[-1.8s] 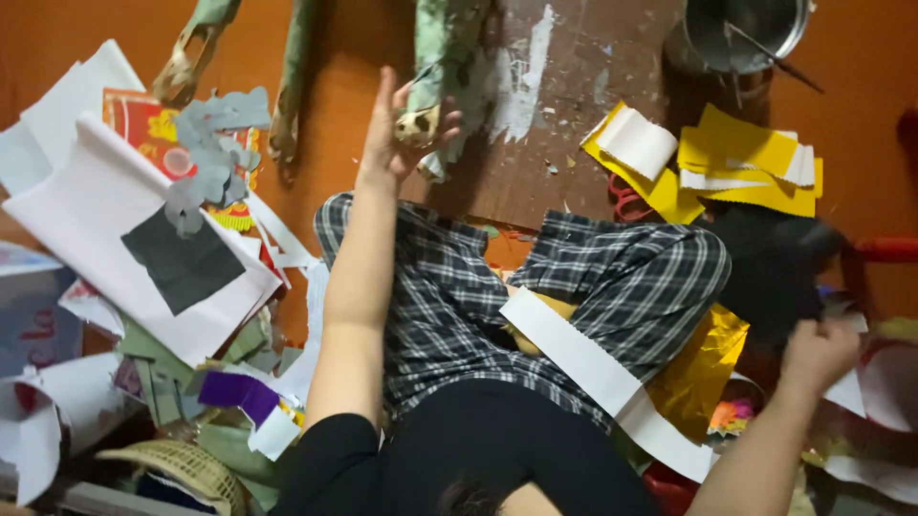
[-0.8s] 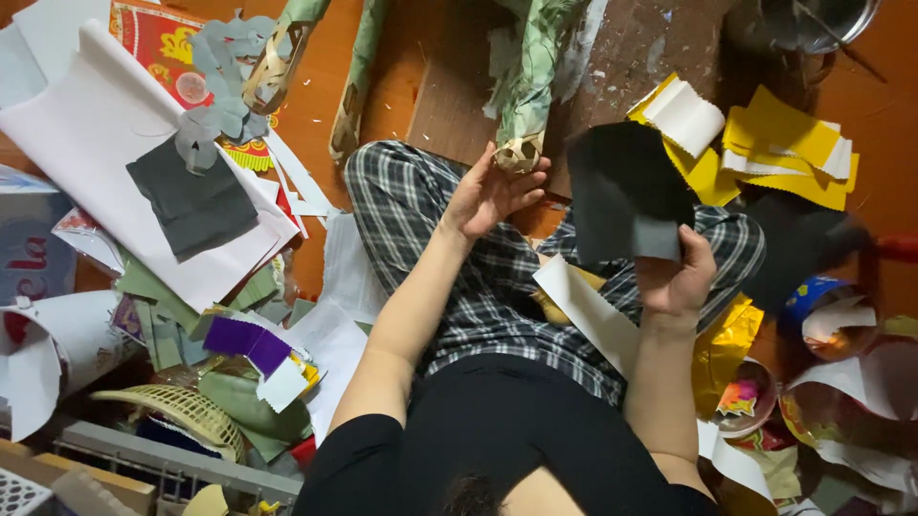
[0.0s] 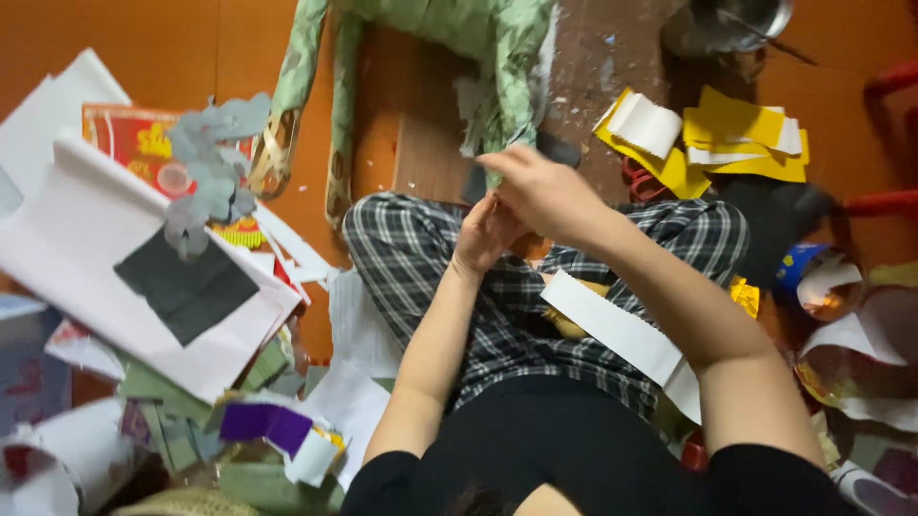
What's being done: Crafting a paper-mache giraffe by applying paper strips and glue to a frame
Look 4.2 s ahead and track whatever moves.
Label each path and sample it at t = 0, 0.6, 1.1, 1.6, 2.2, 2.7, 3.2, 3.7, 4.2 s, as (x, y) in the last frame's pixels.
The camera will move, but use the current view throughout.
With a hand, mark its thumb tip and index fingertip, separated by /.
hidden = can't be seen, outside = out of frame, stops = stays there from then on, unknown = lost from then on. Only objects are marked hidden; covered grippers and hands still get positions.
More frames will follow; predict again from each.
green paper-covered wicker giraffe: (438, 22) outside (433, 3) (432, 4) (433, 6) (446, 30) (432, 15) outside (450, 20)
left hand: (488, 193)/(513, 183) (489, 191)/(509, 186) (489, 191)/(513, 179) (488, 194)/(512, 174) (489, 202)/(508, 181) (504, 195)/(524, 182) (492, 195)/(507, 169) (489, 176)/(498, 184) (495, 191)/(489, 209)
right hand: (508, 188)/(487, 163) (497, 185)/(475, 174) (506, 195)/(472, 180) (497, 193)/(466, 184) (497, 207)/(475, 190) (518, 195)/(496, 178) (563, 152)/(556, 151) (486, 199)/(499, 154) (471, 200)/(480, 163)

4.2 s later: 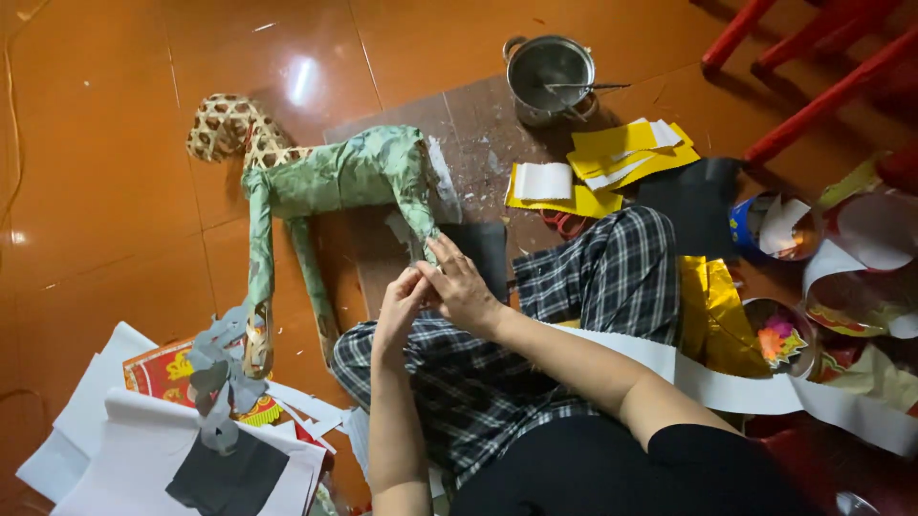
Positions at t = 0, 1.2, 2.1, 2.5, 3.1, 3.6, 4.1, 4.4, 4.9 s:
green paper-covered wicker giraffe: (339, 175) (332, 176) (328, 169) (332, 178) (399, 214) stops
black paper sheet: (480, 254) (480, 254) (478, 258) (501, 243) (496, 280) (466, 288) (418, 279) (401, 263) (403, 250)
left hand: (436, 276)/(438, 292) (392, 290)/(402, 288) (427, 276)/(434, 254) (436, 308)/(440, 285) (474, 302)/(460, 293) (436, 319)/(450, 311) (411, 306)/(424, 300) (453, 313)/(435, 301) (433, 274)/(409, 271)
right hand: (426, 290)/(416, 259) (464, 261)/(465, 238) (490, 261)/(499, 251) (517, 239)/(524, 228) (535, 267)/(532, 249) (498, 277)/(492, 254) (470, 318)/(456, 310) (449, 264)/(450, 267) (439, 259)/(444, 261)

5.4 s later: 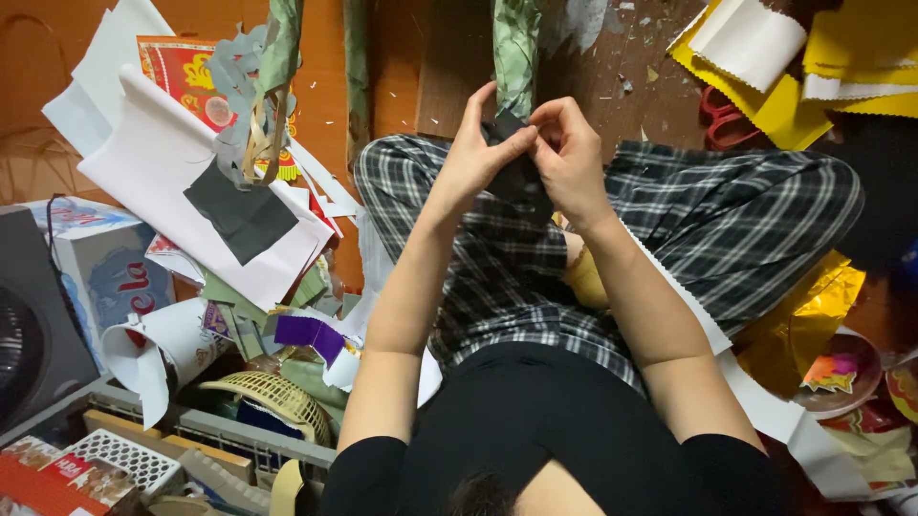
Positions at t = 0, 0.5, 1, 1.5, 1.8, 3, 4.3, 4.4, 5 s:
green paper-covered wicker giraffe: (515, 50) (510, 46) (502, 44) (499, 38) (498, 32) outside outside outside outside
black paper sheet: (516, 165) (522, 157) (528, 157) (528, 156) (525, 145) (480, 157) (477, 178) (479, 180) (479, 168)
left hand: (529, 136)/(500, 84) (532, 135)/(509, 84) (528, 136)/(506, 86) (544, 140)/(512, 87) (540, 140)/(513, 91) (501, 119)/(488, 91) (482, 110)/(492, 103) (481, 110)/(490, 105) (472, 104)/(478, 110)
right hand: (527, 136)/(532, 125) (559, 188)/(575, 152) (597, 196)/(600, 186) (518, 174)/(528, 177) (522, 158)/(534, 147) (493, 135)/(489, 123) (470, 154)/(488, 89) (482, 152)/(499, 90) (564, 253)/(584, 213)

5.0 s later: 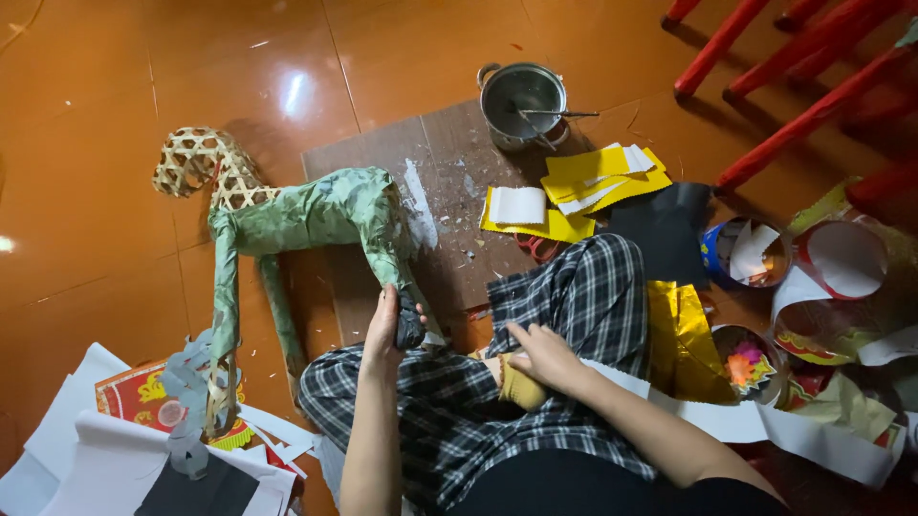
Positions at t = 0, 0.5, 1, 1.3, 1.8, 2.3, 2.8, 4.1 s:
green paper-covered wicker giraffe: (304, 215) (302, 201) (274, 129) (252, 51) (253, 36) (277, 165) (278, 230) (278, 230)
black paper sheet: (409, 324) (403, 319) (387, 287) (373, 246) (370, 236) (389, 303) (374, 335) (374, 335)
long yellow and white paper strip: (724, 421) (697, 416) (588, 252) (566, 159) (574, 177) (495, 211) (484, 263) (490, 271)
left hand: (388, 285)/(396, 288) (394, 284)/(402, 281) (394, 283)/(409, 287) (385, 279)/(401, 284) (382, 272)/(403, 275) (382, 272)/(399, 278) (348, 327)/(366, 325) (382, 320)/(387, 324)
right hand: (511, 362)/(509, 325) (528, 338)/(526, 331) (501, 129)/(509, 131) (477, 93)/(485, 96) (475, 115)/(467, 117) (408, 291)/(391, 271) (395, 317)/(370, 300) (440, 302)/(449, 284)

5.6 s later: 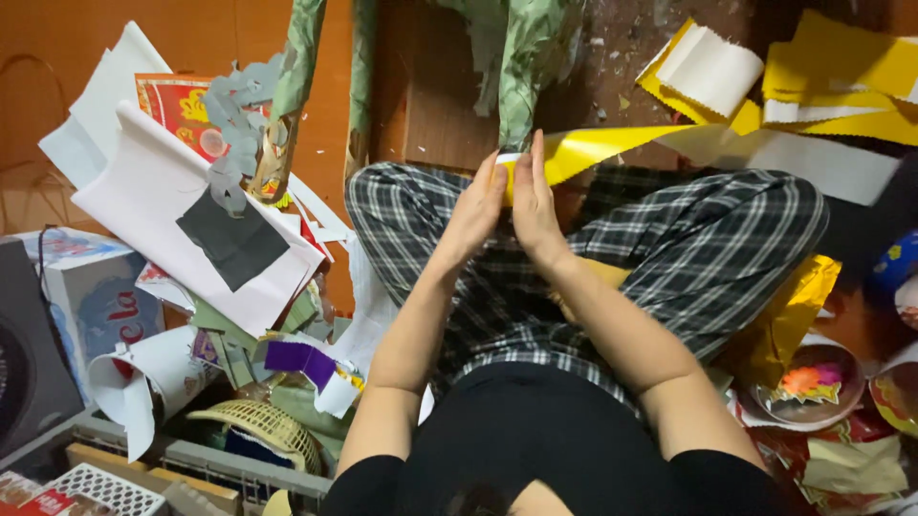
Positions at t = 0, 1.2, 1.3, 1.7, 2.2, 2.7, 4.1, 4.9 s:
green paper-covered wicker giraffe: (524, 43) (333, 62) (485, 45) (458, 38) (441, 15) outside outside outside
long yellow and white paper strip: (638, 139) (455, 17) (533, 144) (581, 169) (583, 129) (553, 123) (508, 53) (578, 126)
left hand: (510, 164)/(508, 143) (527, 74)/(519, 47) (609, 118)/(644, 81) (529, 163)/(505, 145) (520, 170)/(495, 141) (492, 157)/(476, 126) (522, 123)/(520, 95) (523, 149)/(476, 102)
right hand: (522, 154)/(537, 127) (501, 181)/(510, 146) (510, 183)/(517, 157) (535, 154)/(540, 146) (538, 165)/(523, 168) (491, 120)/(485, 137) (474, 153)/(503, 112) (632, 139)/(608, 181)

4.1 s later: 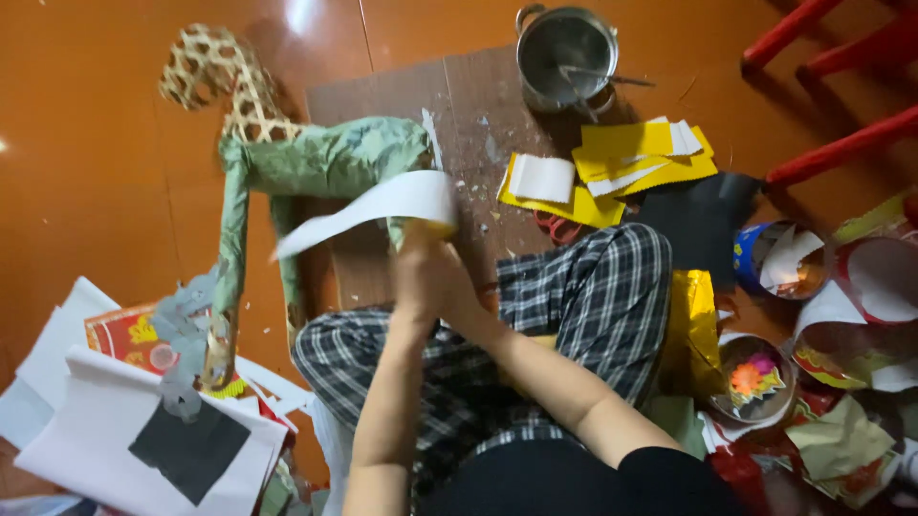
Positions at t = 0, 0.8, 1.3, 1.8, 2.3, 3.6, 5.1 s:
green paper-covered wicker giraffe: (330, 161) (348, 170) (344, 170) (336, 166) (326, 164) (337, 156) (336, 143)
long yellow and white paper strip: (409, 201) (484, 233) (425, 268) (430, 221) (449, 224) (430, 267) (426, 213)
left hand: (436, 245)/(426, 226) (447, 263)/(401, 239) (453, 270)/(396, 238) (465, 228)/(449, 194) (427, 239)/(425, 236) (448, 248)/(397, 205) (438, 229)/(413, 209)
right hand: (408, 278)/(420, 241) (528, 230)/(526, 266) (417, 240)/(426, 254) (446, 245)/(448, 225) (466, 208)/(465, 205) (401, 205)/(421, 219) (445, 164)/(446, 176)

